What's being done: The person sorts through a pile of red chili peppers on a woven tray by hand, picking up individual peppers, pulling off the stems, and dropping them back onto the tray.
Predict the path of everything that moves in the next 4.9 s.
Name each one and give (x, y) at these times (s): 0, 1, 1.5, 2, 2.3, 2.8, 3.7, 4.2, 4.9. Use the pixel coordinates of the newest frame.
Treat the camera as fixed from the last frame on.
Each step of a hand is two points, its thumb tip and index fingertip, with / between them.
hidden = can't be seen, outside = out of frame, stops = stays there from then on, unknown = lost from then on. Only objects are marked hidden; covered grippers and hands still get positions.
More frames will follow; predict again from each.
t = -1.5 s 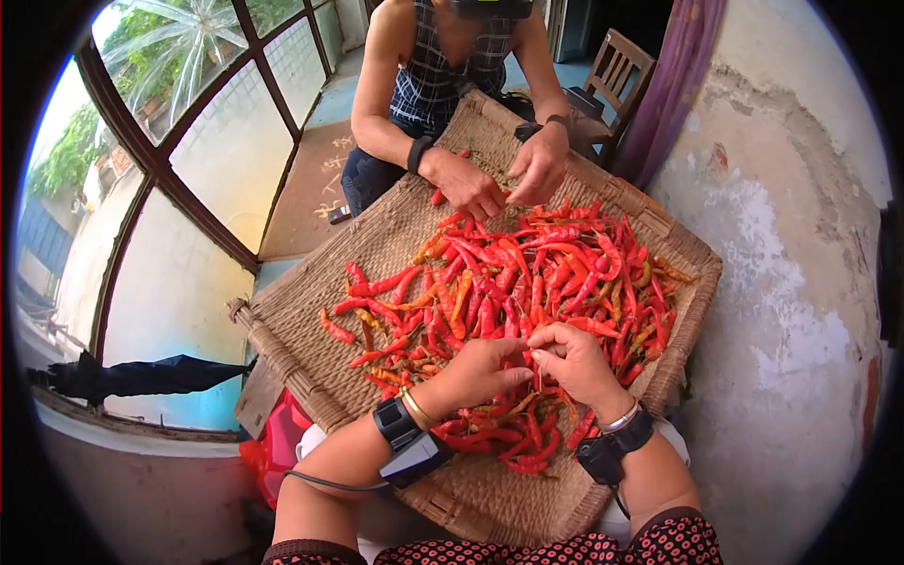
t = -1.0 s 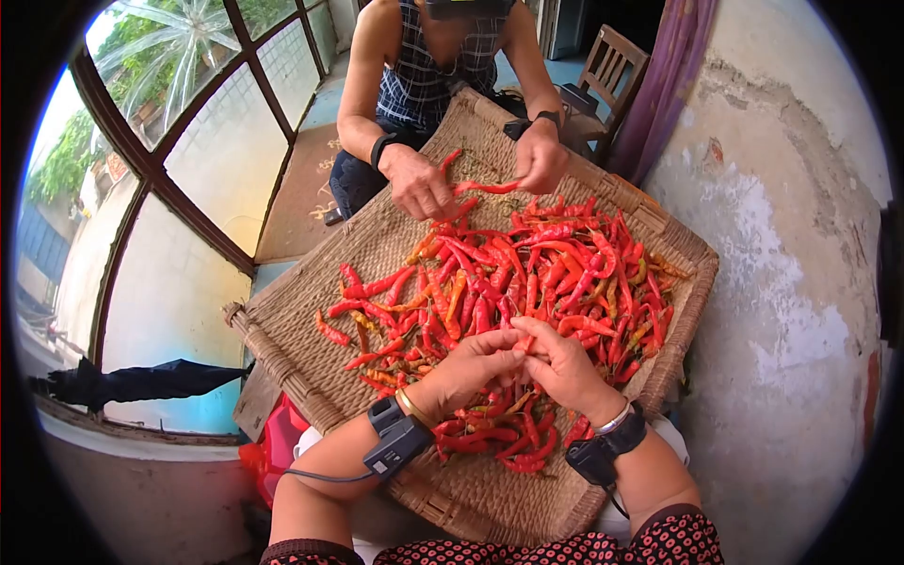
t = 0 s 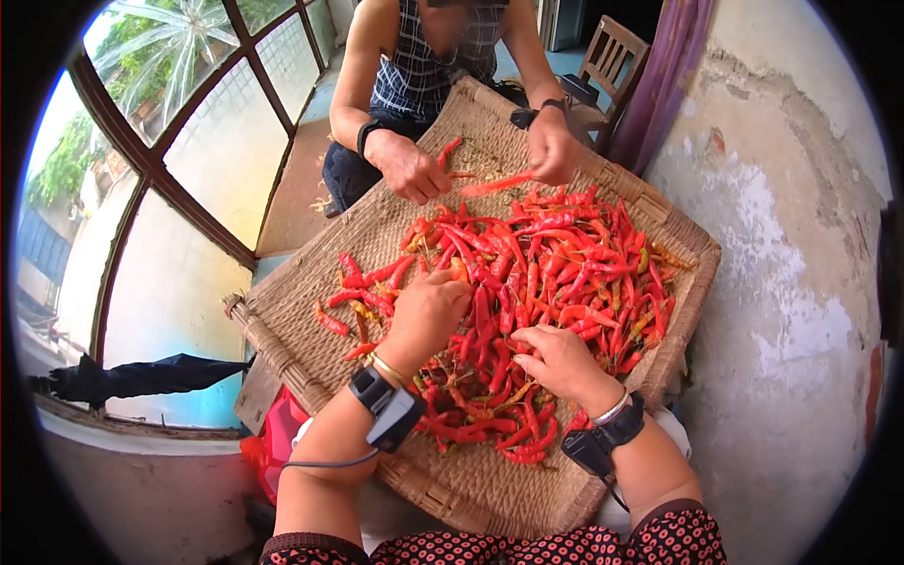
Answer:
red chili pepper: hidden hidden (444, 310) (461, 281) hidden hidden hidden hidden hidden
red chili pepper: hidden hidden hidden (489, 376) (492, 360) (462, 278) hidden hidden hidden
left hand: (463, 300)/(464, 284) (368, 306)/(373, 301) (427, 319)/(430, 324) (448, 300)/(448, 298) (457, 288)/(454, 270) (452, 314)/(453, 313) (415, 267)/(410, 271) (408, 308)/(398, 309) (387, 297)/(373, 302)
right hand: (518, 360)/(518, 336) (517, 360)/(513, 343) (510, 360)/(507, 332) (507, 384)/(507, 379) (509, 366)/(507, 365) (531, 330)/(523, 324) (520, 346)/(514, 340) (516, 350)/(513, 341) (515, 353)/(512, 344)

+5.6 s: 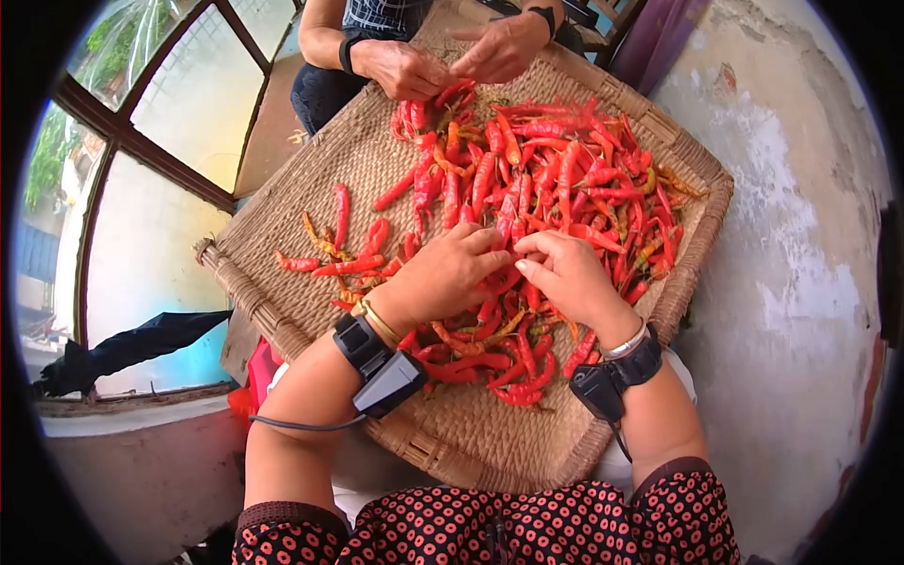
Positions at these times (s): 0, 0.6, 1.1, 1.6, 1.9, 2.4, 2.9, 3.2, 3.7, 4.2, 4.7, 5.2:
orange chili pepper: (456, 340) (456, 340) (457, 322) (458, 304) (450, 156) hidden hidden hidden hidden hidden hidden hidden
yellow chili pepper: hidden hidden hidden (483, 353) (484, 346) (467, 193) (376, 161) stops
red chili pepper: hidden hidden hidden hidden hidden hidden hidden (481, 300) (440, 156) (440, 156) hidden hidden
left hand: (484, 293)/(506, 256) (400, 247)/(399, 246) (458, 354)/(440, 336) (447, 316)/(440, 311) (471, 252)/(466, 225) (467, 242)/(455, 251) (457, 278)/(466, 266) (488, 322)/(499, 303) (453, 253)/(454, 230) (461, 348)/(460, 336) (488, 312)/(484, 304) (397, 172)/(410, 173)
right hand: (522, 264)/(523, 250) (501, 388)/(486, 374) (504, 375)/(499, 358) (514, 380)/(519, 365) (512, 350)/(510, 338) (530, 255)/(532, 239) (497, 336)/(460, 317) (505, 311)/(501, 302) (493, 385)/(470, 354) (504, 398)/(493, 385) (504, 346)/(493, 334) (504, 339)/(499, 330)

